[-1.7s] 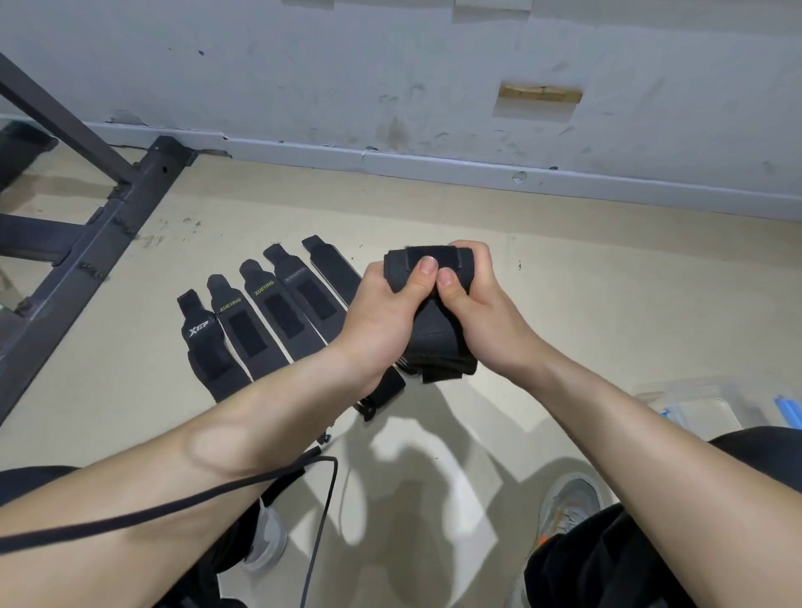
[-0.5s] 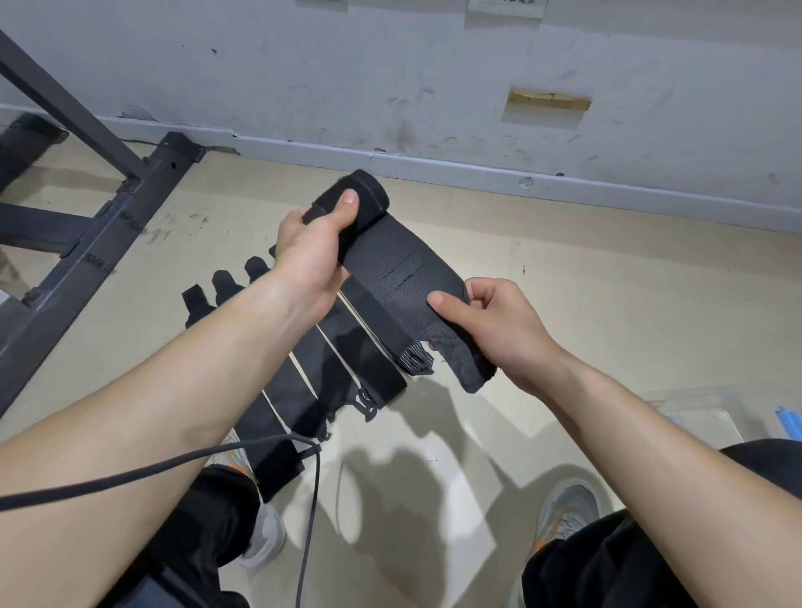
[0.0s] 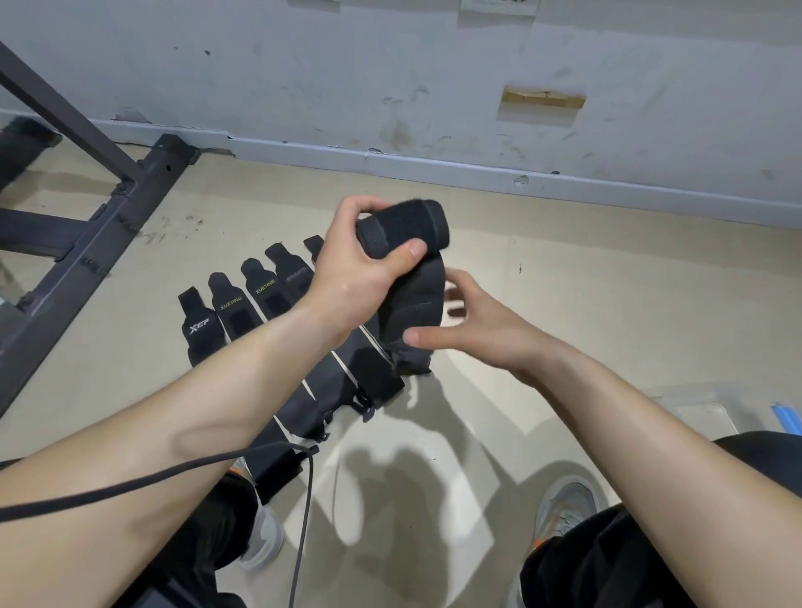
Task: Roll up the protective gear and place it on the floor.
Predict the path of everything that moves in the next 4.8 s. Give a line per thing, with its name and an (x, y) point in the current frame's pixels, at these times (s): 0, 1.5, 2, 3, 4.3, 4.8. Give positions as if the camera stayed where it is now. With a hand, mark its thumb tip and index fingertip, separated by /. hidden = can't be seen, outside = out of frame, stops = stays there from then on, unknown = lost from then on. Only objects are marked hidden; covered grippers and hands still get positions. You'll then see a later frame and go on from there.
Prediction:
plain black wrap with tabs: (409, 266) (426, 305) (393, 267) (392, 261) (399, 266) (402, 274)
left hand: (423, 246)/(391, 213) (430, 254)/(425, 256) (380, 216)/(374, 224) (387, 204)/(372, 210) (397, 205)/(389, 222) (412, 243)/(382, 216)
right hand: (404, 336)/(422, 277) (434, 259)/(437, 241) (407, 301)/(435, 309) (412, 309)/(426, 323) (413, 282)/(421, 303) (418, 293)/(431, 279)

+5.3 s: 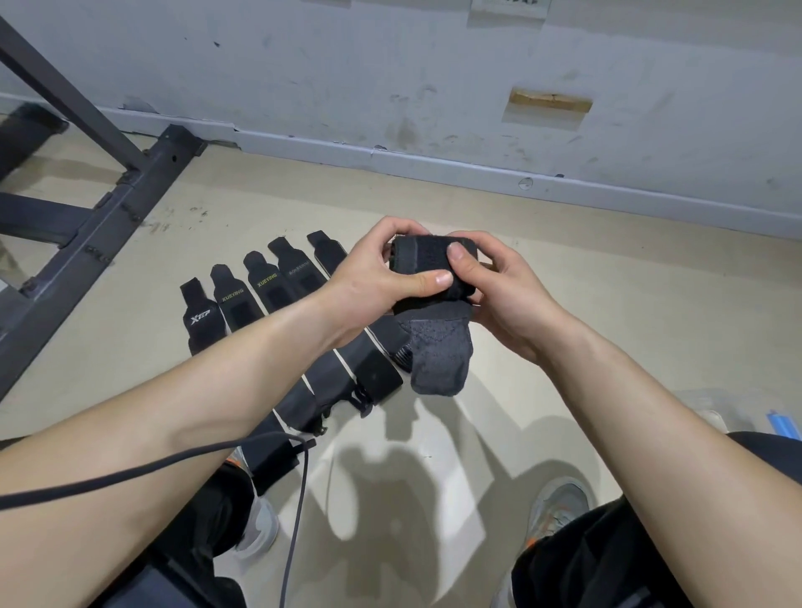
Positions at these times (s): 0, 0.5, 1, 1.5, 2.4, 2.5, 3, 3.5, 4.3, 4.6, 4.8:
plain black wrap with tabs: (435, 305) (406, 269) (428, 292) (449, 300) (405, 269) (405, 268) (411, 271) (433, 306) (429, 324) (429, 329) (432, 322)
left hand: (450, 280)/(431, 242) (402, 236)/(397, 232) (422, 271)/(425, 249) (456, 281)/(451, 274) (394, 242)/(398, 233) (391, 241)/(395, 233) (408, 248)/(410, 243) (439, 277)/(438, 275) (425, 272)/(424, 299) (425, 279)/(423, 306) (426, 274)/(427, 300)
right hand: (442, 249)/(437, 246) (465, 288)/(427, 248) (452, 280)/(437, 268) (450, 261)/(466, 264) (440, 270)/(451, 273) (422, 293)/(437, 281) (442, 289)/(431, 260) (440, 268)/(445, 280) (443, 271)/(449, 318) (446, 276)/(457, 321) (437, 276)/(428, 298)

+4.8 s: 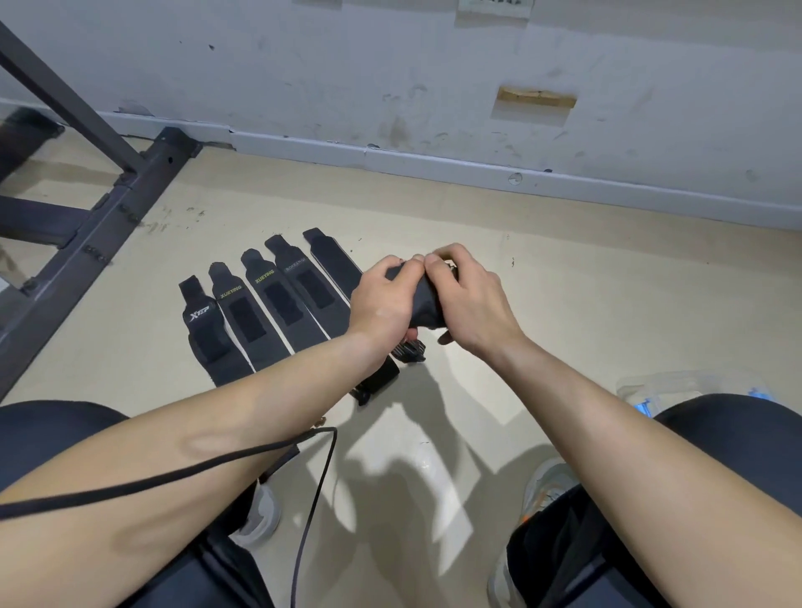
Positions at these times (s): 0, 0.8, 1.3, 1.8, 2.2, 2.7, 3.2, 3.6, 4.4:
plain black wrap with tabs: (425, 301) (445, 296) (467, 315) (470, 318) (474, 324) stops
gray-edged black wrap with striped end: (341, 270) (341, 270) (341, 270) (341, 270) (341, 270) (370, 262) (380, 236) (401, 249) (437, 275)
left hand: (418, 256)/(420, 281) (441, 271)/(447, 283) (444, 314)/(454, 308) (447, 323)/(452, 319) (378, 350)/(390, 341) (385, 350)/(390, 337) (385, 297)/(390, 263) (394, 194)/(400, 188) (419, 229)/(420, 215)
right hand: (429, 256)/(421, 279) (453, 275)/(443, 286) (461, 308)/(480, 308) (471, 318)/(494, 314) (426, 327)/(421, 318) (404, 334)/(413, 336) (393, 258)/(401, 265) (430, 172)/(428, 218) (444, 213)/(439, 197)

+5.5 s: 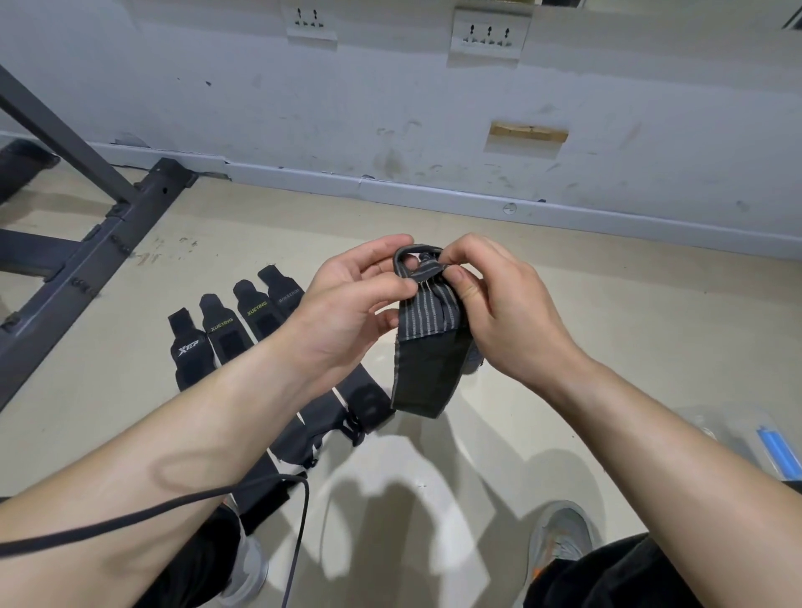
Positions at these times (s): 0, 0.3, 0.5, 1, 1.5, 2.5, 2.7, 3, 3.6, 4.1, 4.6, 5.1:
gray-edged black wrap with striped end: (430, 336) (434, 345) (441, 351) (421, 350) (429, 333) (432, 344) (436, 344) (425, 353) (424, 348) (414, 354) (428, 356) (407, 351)
left hand: (422, 293)/(417, 245) (441, 315)/(425, 252) (415, 288)/(420, 252) (406, 263)/(399, 260) (406, 266)/(414, 255) (428, 294)/(412, 271) (419, 295)/(422, 273) (410, 304)/(427, 288) (425, 290)/(414, 270) (422, 291)/(417, 276) (426, 286)/(428, 280) (417, 298)/(408, 268)
right hand: (452, 268)/(440, 272) (455, 266)/(453, 272) (449, 269)/(454, 263) (430, 287)/(430, 276) (451, 275)/(447, 257) (439, 282)/(445, 271) (443, 288)/(436, 270) (447, 299)/(443, 289) (432, 300)/(448, 267) (428, 288)/(431, 271) (437, 303)/(436, 291) (430, 296)/(426, 284)

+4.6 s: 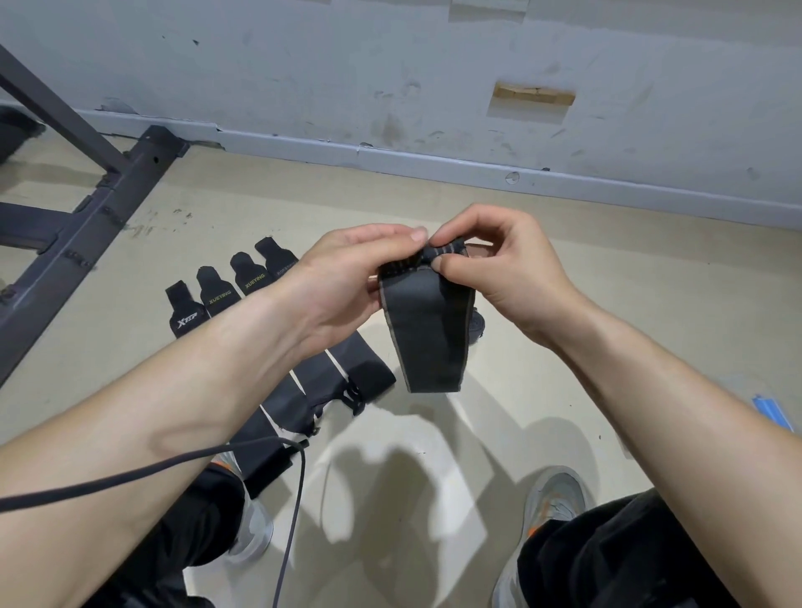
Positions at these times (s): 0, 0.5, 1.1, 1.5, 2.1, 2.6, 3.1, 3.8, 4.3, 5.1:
gray-edged black wrap with striped end: (427, 320) (407, 316) (420, 317) (414, 311) (418, 307) (413, 306) (420, 287) (412, 307) (418, 311) (410, 303)
left hand: (426, 245)/(427, 240) (417, 259)/(407, 228) (419, 262)/(419, 236) (417, 258)/(424, 243) (408, 250)/(399, 235) (400, 221)/(386, 208) (417, 236)/(410, 213) (410, 240)/(411, 225) (409, 252)/(421, 271) (402, 233)/(391, 223)
right hand: (437, 265)/(436, 250) (430, 258)/(425, 246) (443, 261)/(438, 240) (427, 257)/(437, 244) (435, 252)/(423, 243) (419, 252)/(414, 233) (444, 226)/(437, 217) (440, 256)/(419, 225) (436, 252)/(426, 245) (422, 263)/(410, 267)

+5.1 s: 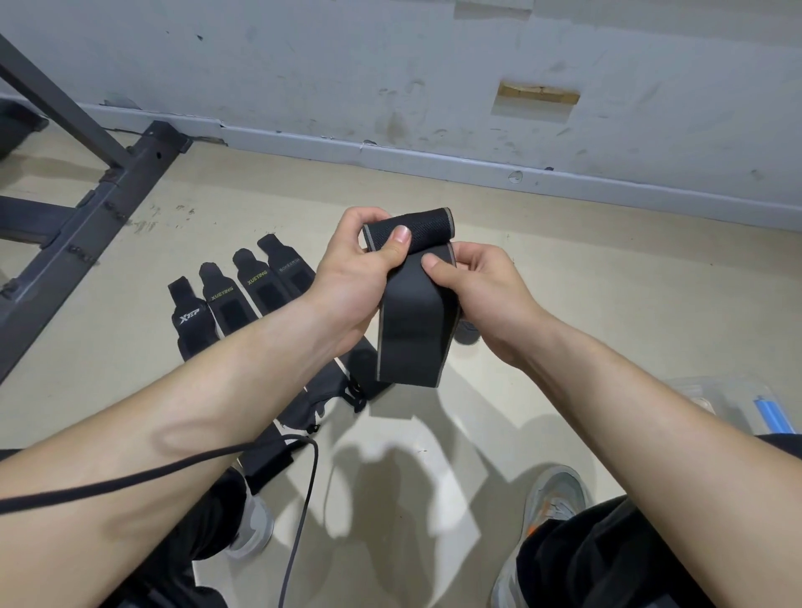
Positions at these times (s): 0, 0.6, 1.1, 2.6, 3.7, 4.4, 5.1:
gray-edged black wrap with striped end: (415, 301) (423, 301) (421, 300) (415, 287) (418, 309) (420, 301) (382, 271)
left hand: (407, 230)/(396, 220) (427, 269)/(418, 234) (413, 269)/(425, 264) (407, 218)/(390, 211) (418, 232)/(432, 258) (420, 246)/(413, 233) (351, 198)/(365, 226)
right hand: (427, 260)/(414, 264) (440, 237)/(418, 264) (437, 242)/(428, 238) (430, 249)/(413, 259) (435, 245)/(431, 270) (441, 231)/(430, 261) (406, 287)/(419, 280)

